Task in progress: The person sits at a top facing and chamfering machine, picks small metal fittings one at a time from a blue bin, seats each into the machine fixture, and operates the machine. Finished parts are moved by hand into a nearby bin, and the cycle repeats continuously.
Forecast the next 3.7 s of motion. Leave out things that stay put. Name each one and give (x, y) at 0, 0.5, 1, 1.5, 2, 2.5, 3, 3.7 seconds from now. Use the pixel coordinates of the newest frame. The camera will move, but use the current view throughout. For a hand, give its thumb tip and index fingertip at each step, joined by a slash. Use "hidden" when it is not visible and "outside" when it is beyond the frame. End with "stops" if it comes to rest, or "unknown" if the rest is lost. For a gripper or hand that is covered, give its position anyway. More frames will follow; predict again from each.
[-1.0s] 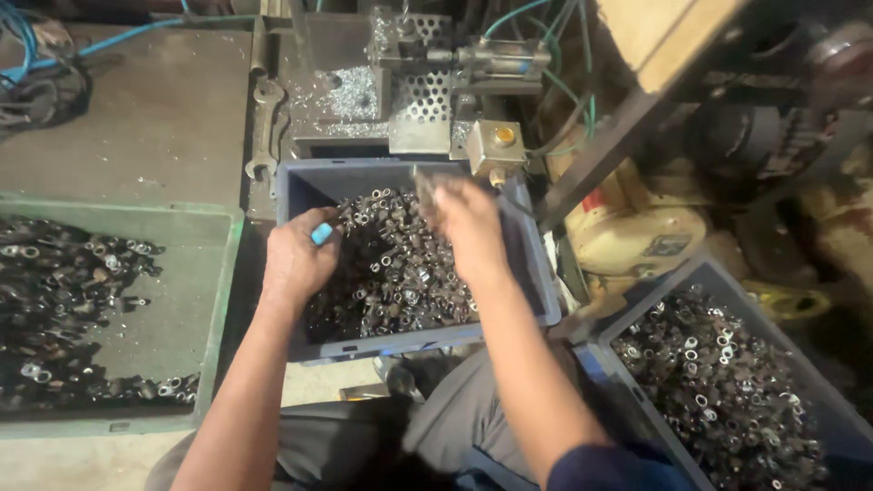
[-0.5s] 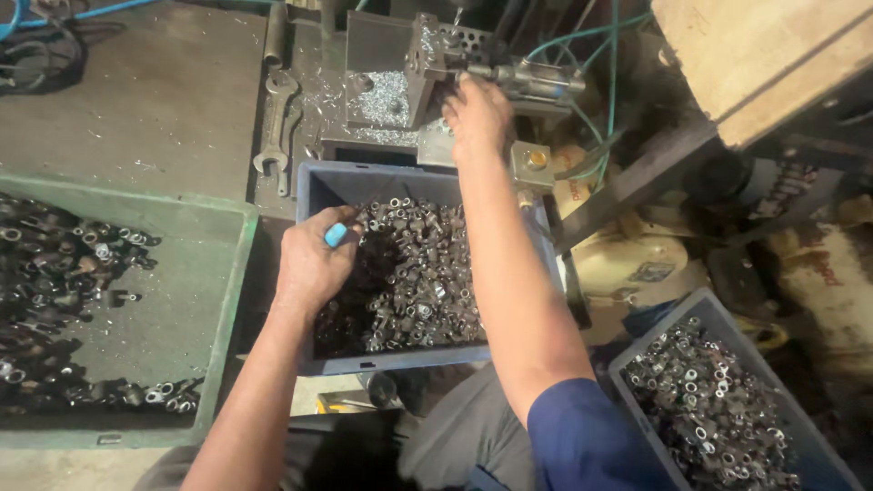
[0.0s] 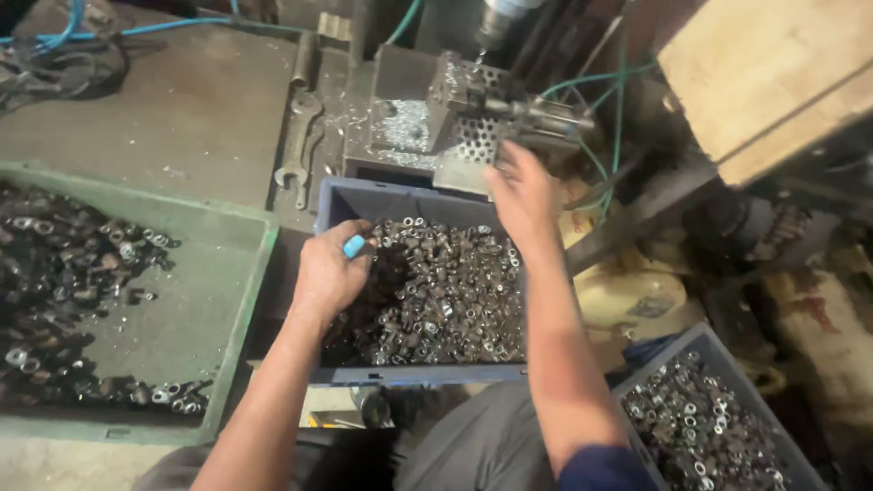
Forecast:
blue-handled metal rod tool: (355, 247) (348, 244) (346, 242) (294, 246) (110, 342) (109, 357) (105, 350) (374, 305)
left hand: (370, 245)/(365, 224) (366, 242)/(361, 220) (365, 239)/(358, 219) (326, 242)/(319, 223) (106, 358)/(97, 349) (109, 371)/(100, 367) (106, 364)/(98, 361) (408, 309)/(409, 318)
right hand: (486, 170)/(505, 138) (521, 202)/(544, 183) (471, 297)/(471, 267) (456, 307)/(466, 272) (450, 322)/(450, 287) (428, 329)/(430, 298) (437, 327)/(474, 275) (433, 333)/(440, 301)

